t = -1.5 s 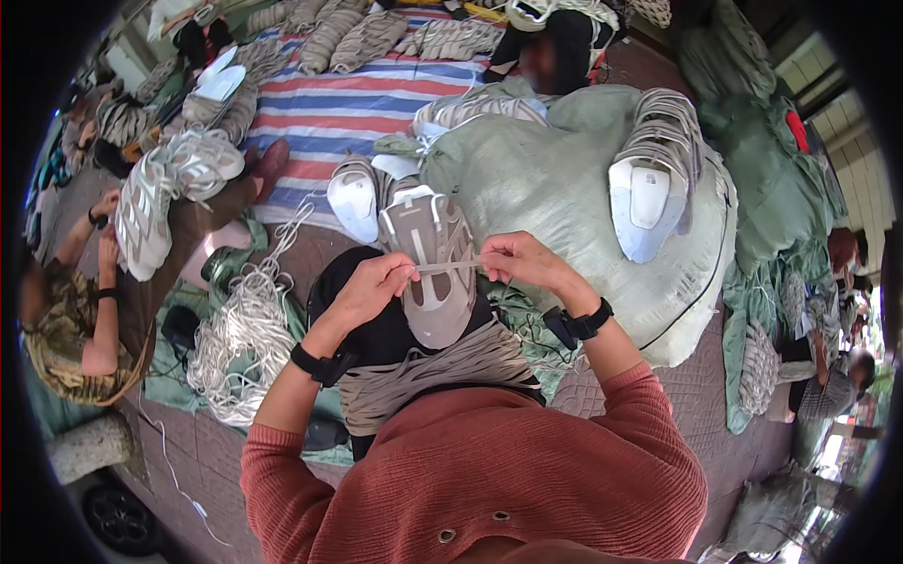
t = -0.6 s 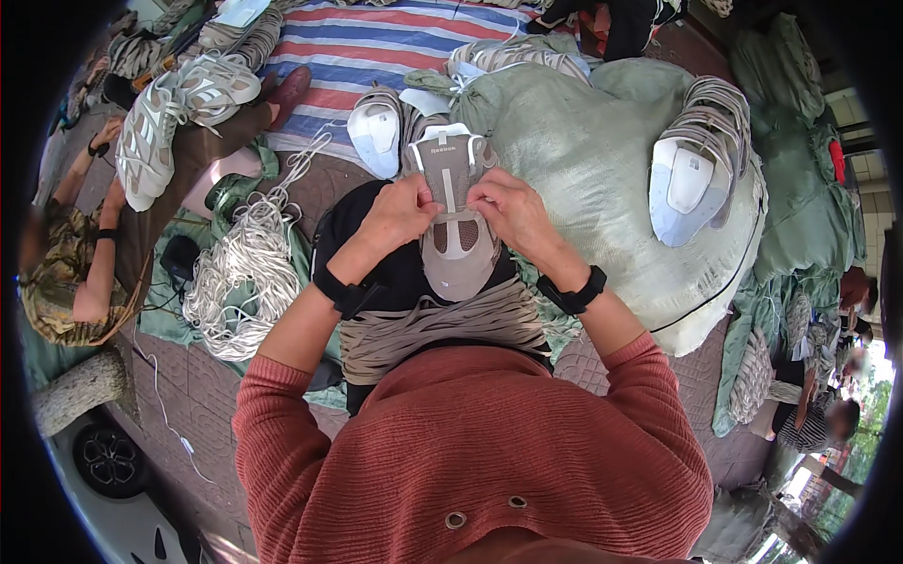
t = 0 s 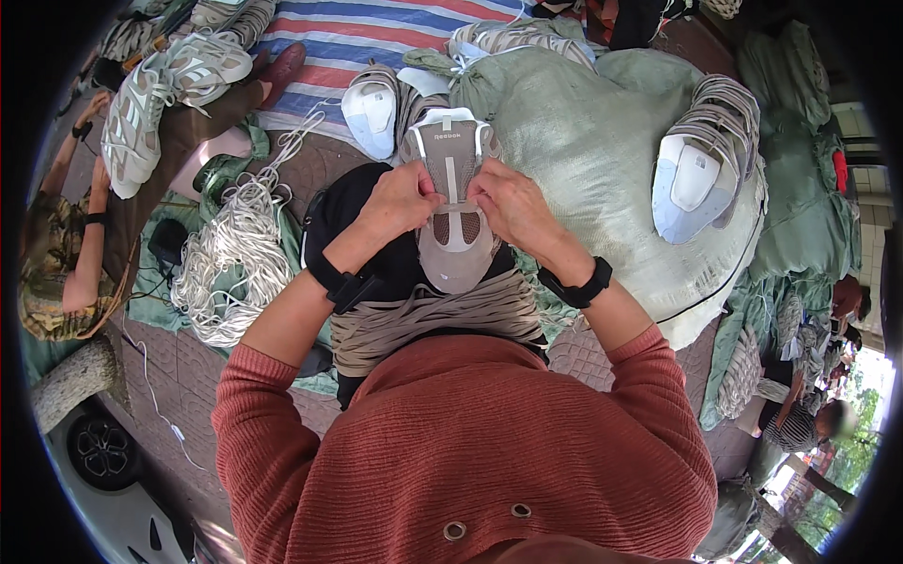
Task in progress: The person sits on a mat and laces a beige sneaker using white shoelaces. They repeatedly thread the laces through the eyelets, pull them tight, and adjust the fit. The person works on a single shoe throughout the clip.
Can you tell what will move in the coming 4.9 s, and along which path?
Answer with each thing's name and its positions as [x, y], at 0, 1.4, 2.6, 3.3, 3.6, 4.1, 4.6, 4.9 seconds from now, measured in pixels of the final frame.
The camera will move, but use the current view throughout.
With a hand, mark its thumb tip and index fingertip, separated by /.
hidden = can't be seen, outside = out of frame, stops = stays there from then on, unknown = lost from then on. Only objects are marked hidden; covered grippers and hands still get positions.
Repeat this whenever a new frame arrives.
flat beige shoelace: [454, 207] [455, 208] [431, 183] [339, 182] [344, 229] [380, 225] [432, 167] [406, 131]
left hand: [441, 199]/[424, 198] [435, 196]/[422, 193] [416, 196]/[413, 192] [132, 215]/[125, 219] [69, 421]/[67, 421] [261, 89]/[290, 103] [380, 62]/[397, 64] [296, 66]/[310, 77]
right hand: [482, 196]/[479, 193] [469, 203]/[467, 198] [449, 198]/[451, 197] [451, 202]/[447, 188] [576, 154]/[580, 152] [652, 66]/[651, 45] [423, 71]/[426, 53] [491, 19]/[483, 32]

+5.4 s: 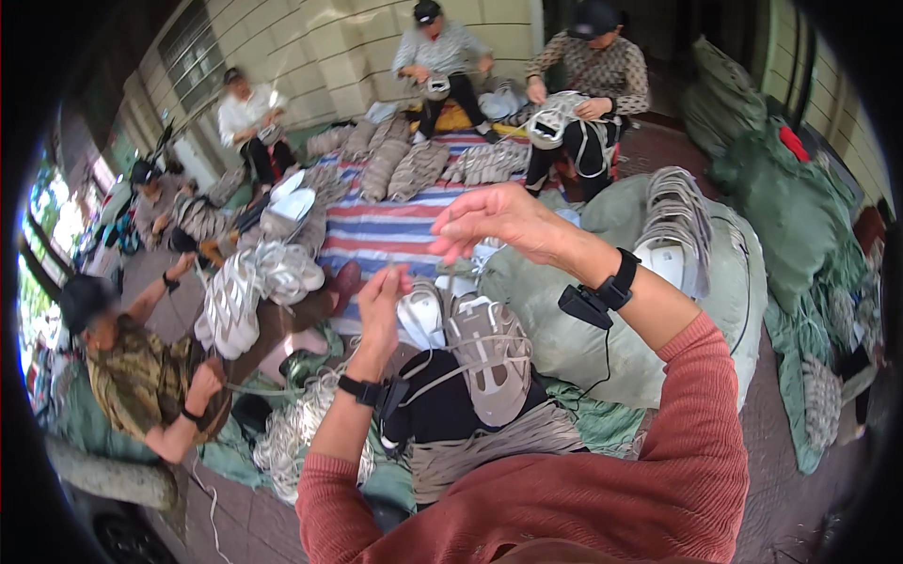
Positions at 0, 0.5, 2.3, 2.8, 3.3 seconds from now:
beige sneaker upper: [491, 360] [491, 360] [491, 360] [489, 358] [470, 336]
flat beige shoelace: [444, 345] [443, 316] [454, 279] [494, 290] [464, 293]
left hand: [394, 270]/[407, 266] [420, 253]/[429, 253] [458, 250]/[468, 255] [487, 353]/[474, 349] [392, 280]/[384, 234]
right hand: [449, 232]/[435, 232] [422, 240]/[417, 241] unknown

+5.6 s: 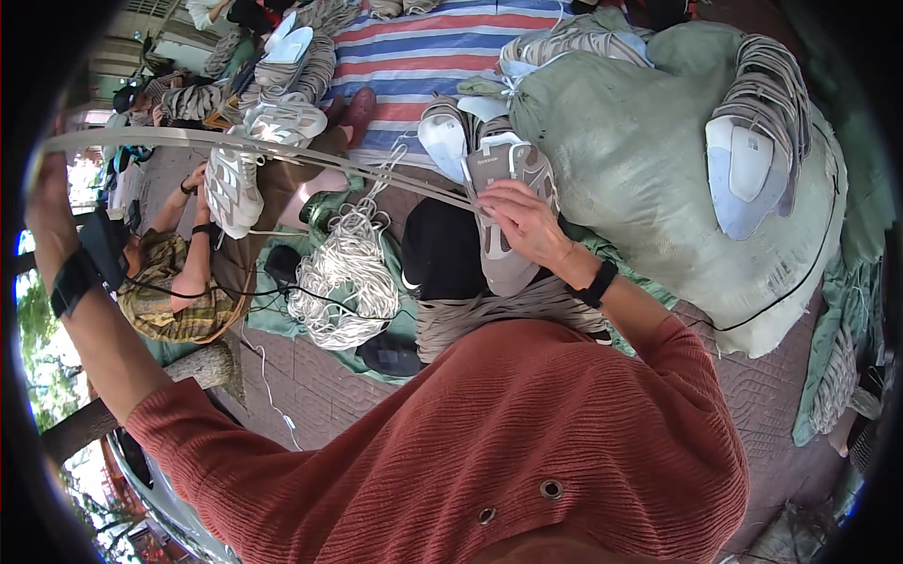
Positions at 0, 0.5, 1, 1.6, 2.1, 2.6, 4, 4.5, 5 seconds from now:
flat beige shoelace: [332, 162] [459, 228] [495, 225] [497, 222] [494, 229] [490, 229] [492, 235] [493, 239] [496, 225]
right hand: [495, 208]/[488, 203] [769, 138]/[763, 139] [849, 343]/[849, 337] [501, 187]/[502, 184] [501, 215]/[497, 215] [500, 215]/[495, 219] [498, 216]/[490, 216] [493, 224]/[491, 222] [496, 143]/[496, 142]

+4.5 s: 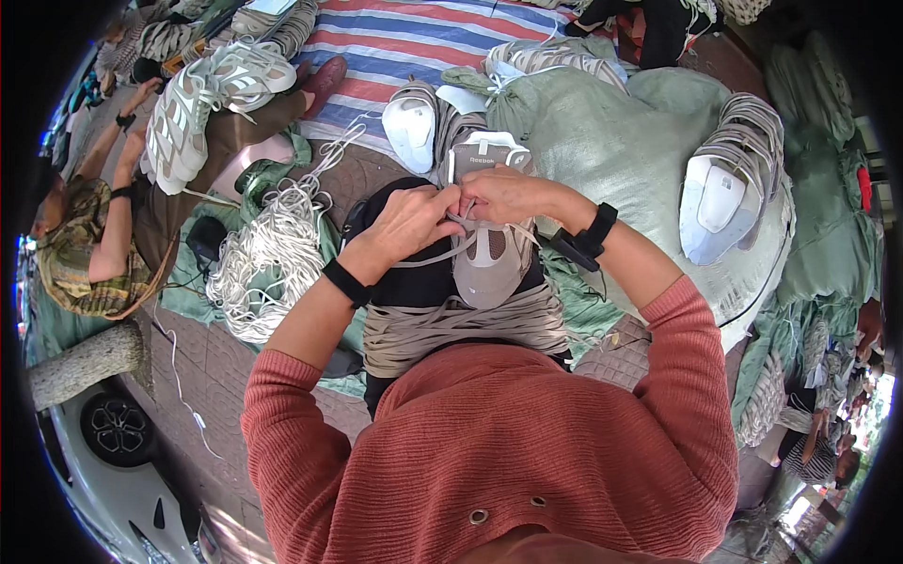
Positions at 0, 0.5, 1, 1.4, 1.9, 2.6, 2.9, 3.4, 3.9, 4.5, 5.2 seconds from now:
beige sneaker upper: [491, 223] [483, 219] [490, 217] [485, 217] [489, 211] [483, 211] [479, 211] [471, 207] [473, 214] [481, 212] [475, 221]
flat beige shoelace: [471, 231] [479, 217] [496, 209] [491, 214] [524, 177] [490, 191] [449, 210] [461, 206] [485, 225] [492, 207] [491, 216]
left hand: [456, 226]/[451, 205] [455, 231]/[446, 203] [461, 226]/[455, 221] [457, 232]/[450, 222] [460, 214]/[470, 197] [344, 144]/[361, 159] [197, 258]/[203, 262] [442, 181]/[438, 177] [479, 221]/[479, 208] [487, 205]/[493, 200] [485, 210]/[492, 207]
right hand: [473, 215]/[469, 213] [497, 131]/[495, 130] [515, 162]/[512, 155] [483, 189]/[486, 196] [712, 80]/[718, 89] [540, 205]/[529, 184] [521, 199]/[524, 187] [507, 206]/[505, 203] [500, 221]/[498, 225] [510, 219]/[513, 212] [509, 218]/[514, 203]

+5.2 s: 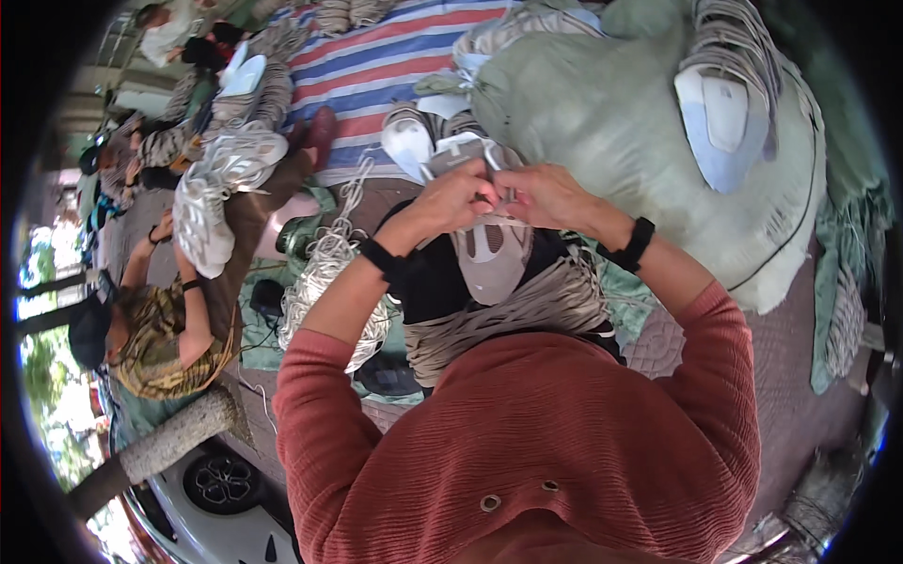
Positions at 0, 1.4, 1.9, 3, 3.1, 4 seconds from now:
left hand: [486, 208]/[492, 204] [479, 220]/[481, 207] [471, 208]/[470, 199] [462, 211]/[464, 198] [457, 206]/[464, 192] [471, 206]/[475, 191]
right hand: [509, 210]/[509, 194] [520, 207]/[527, 203] [504, 198]/[500, 197] [498, 210]/[493, 202] [504, 212]/[506, 206] [503, 194]/[502, 182]

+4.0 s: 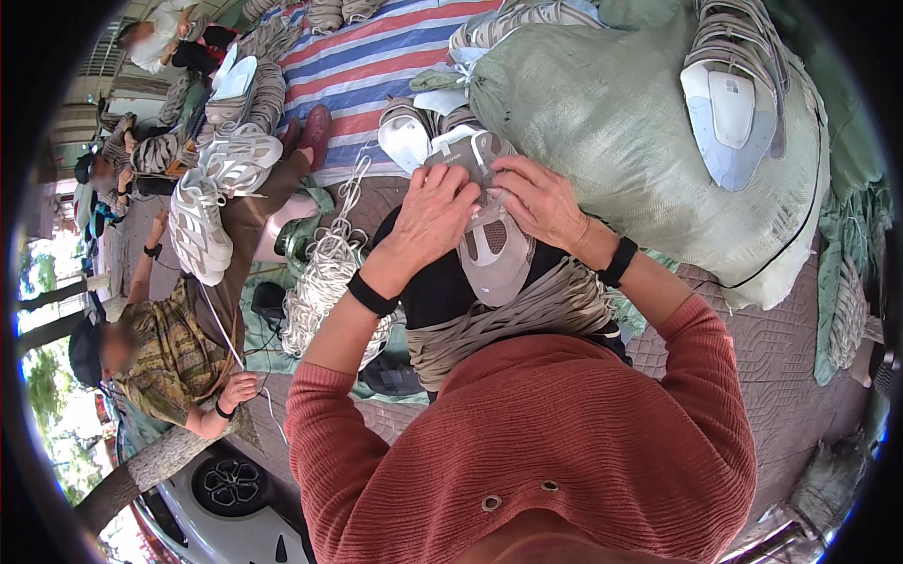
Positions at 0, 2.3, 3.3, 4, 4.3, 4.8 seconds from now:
flat beige shoelace: [487, 209] [449, 220] [482, 206] [468, 224] [474, 216] [456, 226]
left hand: [470, 209]/[473, 194] [196, 396]/[197, 385] [449, 220]/[446, 221] [456, 224]/[456, 227] [454, 234]/[440, 230] [449, 243]/[438, 212]
right hand: [503, 195]/[502, 183] [675, 10]/[655, 5] [520, 115]/[514, 118] [471, 209]/[462, 205] stops

